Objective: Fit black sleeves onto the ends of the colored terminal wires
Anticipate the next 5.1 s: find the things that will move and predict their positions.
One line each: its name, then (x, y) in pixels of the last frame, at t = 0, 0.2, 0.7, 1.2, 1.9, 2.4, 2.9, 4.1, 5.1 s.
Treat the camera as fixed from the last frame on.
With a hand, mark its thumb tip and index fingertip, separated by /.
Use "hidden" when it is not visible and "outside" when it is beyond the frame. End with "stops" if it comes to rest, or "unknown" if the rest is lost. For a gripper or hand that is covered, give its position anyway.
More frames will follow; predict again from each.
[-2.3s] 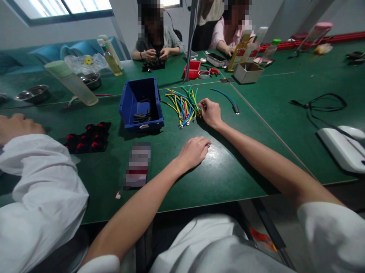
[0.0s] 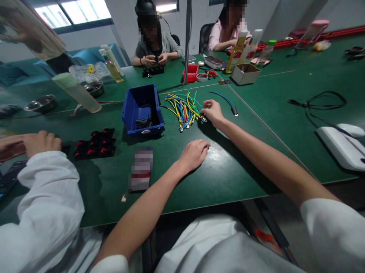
yellow-green terminal wire: (192, 105) (190, 103) (190, 102) (190, 102) (202, 95) (211, 97) (219, 100) (218, 95) (215, 99)
left hand: (207, 149)/(211, 149) (207, 150)/(210, 149) (206, 154)/(209, 152) (195, 138)/(198, 137) (166, 131)/(165, 141) (159, 126)/(160, 129) (153, 118)/(153, 112) (151, 109)/(150, 112) (156, 117)/(158, 120)
right hand: (201, 111)/(203, 105) (202, 112)/(202, 109) (201, 113)/(202, 108) (196, 109)/(196, 108) (205, 104)/(205, 105) (214, 113)/(215, 115) (218, 114)/(219, 116) (210, 119)/(214, 118) (209, 122)/(212, 122)

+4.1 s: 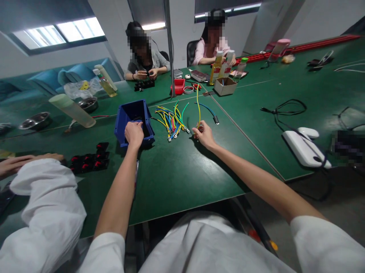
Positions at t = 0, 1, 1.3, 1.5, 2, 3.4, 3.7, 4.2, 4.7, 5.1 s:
yellow-green terminal wire: (199, 108) (197, 112) (197, 113) (201, 111) (201, 120) (206, 120) (208, 119) stops
black sleeve: hidden hidden (159, 137) (168, 141) (168, 141) (179, 144) (180, 145) stops
left hand: (142, 122)/(141, 124) (146, 131)/(148, 132) (161, 135)/(161, 136) (168, 140)/(169, 141) (170, 143)/(171, 141) (178, 147)/(179, 146) (180, 147)/(180, 146) stops
right hand: (194, 129)/(197, 128) (193, 132)/(196, 131) (192, 132)/(196, 131) (193, 131)/(198, 129) (189, 135)/(196, 134) (190, 139)/(194, 137) stops

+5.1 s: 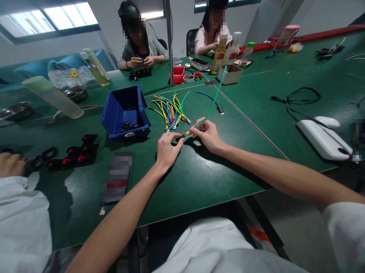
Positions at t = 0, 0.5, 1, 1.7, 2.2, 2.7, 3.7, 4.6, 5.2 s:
yellow-green terminal wire: (215, 102) (216, 101) (212, 106) (213, 102) (210, 107) stops

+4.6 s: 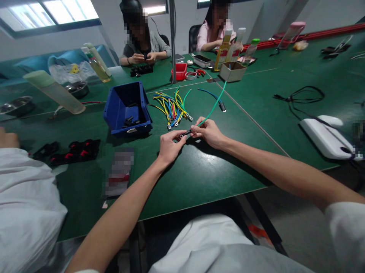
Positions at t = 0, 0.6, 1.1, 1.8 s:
yellow-green terminal wire: (216, 105) (215, 105) (208, 113) (219, 111)
left hand: (187, 136)/(187, 132) (187, 137)/(187, 132) (186, 137)/(187, 133) (192, 138)/(192, 141)

